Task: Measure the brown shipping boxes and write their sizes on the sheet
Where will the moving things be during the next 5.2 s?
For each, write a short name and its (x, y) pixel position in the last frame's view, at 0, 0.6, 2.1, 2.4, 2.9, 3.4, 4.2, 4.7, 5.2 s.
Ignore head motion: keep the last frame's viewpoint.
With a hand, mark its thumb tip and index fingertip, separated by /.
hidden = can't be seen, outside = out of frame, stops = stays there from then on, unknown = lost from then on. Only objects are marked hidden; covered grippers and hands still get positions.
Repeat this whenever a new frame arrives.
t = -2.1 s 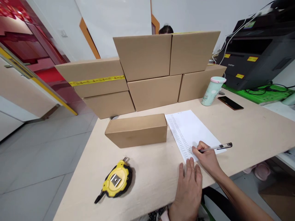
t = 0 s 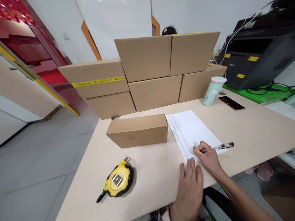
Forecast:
small brown shipping box with white label: (138, 131) (138, 131) (145, 156) (150, 159) stops
yellow and black tape measure: (119, 180) (119, 180) outside outside (107, 193) (93, 177) (94, 178) stops
black and clear pen: (218, 147) (220, 150) (199, 141) stops
left hand: (200, 178)/(198, 165) (201, 180)/(198, 165) outside outside/(126, 201) (90, 199)/(112, 184) (81, 169)/(94, 175) (72, 181)/(87, 182) (69, 187)/(88, 185) (68, 186)/(90, 184)
right hand: (194, 147)/(202, 153) (194, 145)/(199, 150) (163, 158)/(148, 154) (170, 179)/(160, 168) (171, 146)/(169, 141) (169, 141)/(168, 137) stops

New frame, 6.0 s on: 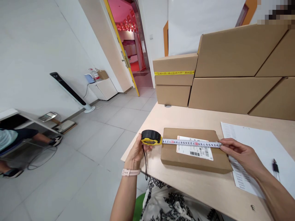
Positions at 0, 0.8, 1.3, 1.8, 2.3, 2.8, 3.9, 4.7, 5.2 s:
yellow and black tape measure: (151, 138) (180, 206) (198, 206) (215, 206) (215, 197) (216, 196) (216, 196) (215, 197) (200, 197)
left hand: (143, 133)/(150, 137) outside/(183, 178) unknown
right hand: (221, 146)/(220, 143) (220, 128)/(216, 123) (190, 128)/(186, 126) (191, 132)/(186, 131) (191, 132)/(186, 131) (192, 132)/(186, 131) (192, 131)/(186, 131) (192, 131)/(186, 131) (200, 127)/(192, 122)

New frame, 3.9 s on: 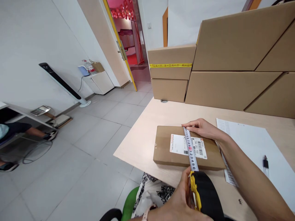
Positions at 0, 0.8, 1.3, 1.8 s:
yellow and black tape measure: (205, 194) (204, 195) (189, 195) (138, 171)
left hand: outside/(203, 171) outside/(204, 169) outside/(189, 168) (133, 183)/(135, 155)
right hand: (186, 128)/(180, 127) (186, 128)/(181, 127) (194, 123)/(187, 118) (226, 173)/(220, 154)

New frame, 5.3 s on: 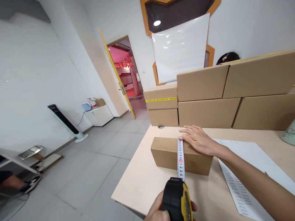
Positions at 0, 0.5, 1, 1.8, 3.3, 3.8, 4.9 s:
yellow and black tape measure: hidden (184, 210) (164, 205) (163, 189) (160, 183) stops
black and clear pen: (267, 188) (267, 188) (267, 188) (275, 193) outside outside outside
right hand: (182, 136)/(178, 140) (208, 140)/(202, 134) (226, 199)/(225, 204) (262, 184)/(271, 185) (250, 191)/(260, 199) (253, 194)/(265, 208) (253, 193)/(267, 208)

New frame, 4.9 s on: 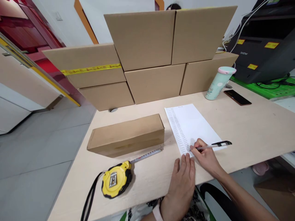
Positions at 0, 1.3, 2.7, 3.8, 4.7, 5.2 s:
small brown shipping box with white label: (128, 136) (128, 136) (128, 136) (128, 136) (128, 136) (124, 148)
yellow and black tape measure: (116, 180) (116, 180) (116, 180) (116, 180) (119, 178) (105, 190)
black and clear pen: (213, 145) (215, 145) (215, 145) (219, 146) (202, 143) (202, 143)
left hand: (191, 176)/(192, 159) (191, 173)/(192, 159) (191, 174)/(193, 159) (191, 174)/(192, 159) (127, 189)/(105, 171) (113, 191)/(99, 178)
right hand: (191, 145)/(198, 151) (192, 145)/(198, 151) (193, 144)/(199, 150) (196, 142)/(200, 146) (152, 149)/(138, 120) (148, 142)/(130, 135)

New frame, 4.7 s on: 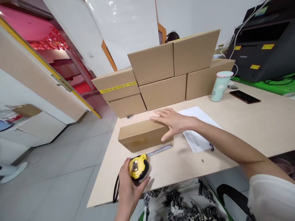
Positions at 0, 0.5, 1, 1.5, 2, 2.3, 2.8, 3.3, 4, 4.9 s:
small brown shipping box with white label: (145, 135) (142, 139) (152, 146) stops
yellow and black tape measure: (138, 167) (129, 174) (77, 211) (130, 150) (130, 150) (117, 157) (110, 162) stops
left hand: (145, 174)/(129, 159) (136, 172)/(125, 164) (76, 204)/(81, 189) (131, 150)/(131, 146) (133, 147)/(131, 147) (121, 153)/(119, 153) (113, 156)/(114, 158) (113, 158)/(113, 160) stops
right hand: (162, 140)/(151, 119) (159, 136)/(146, 129) (171, 150)/(158, 154) (168, 138)/(165, 130) (167, 134)/(162, 134) (174, 131)/(169, 130) (171, 133)/(167, 133) (172, 134)/(170, 133) stops

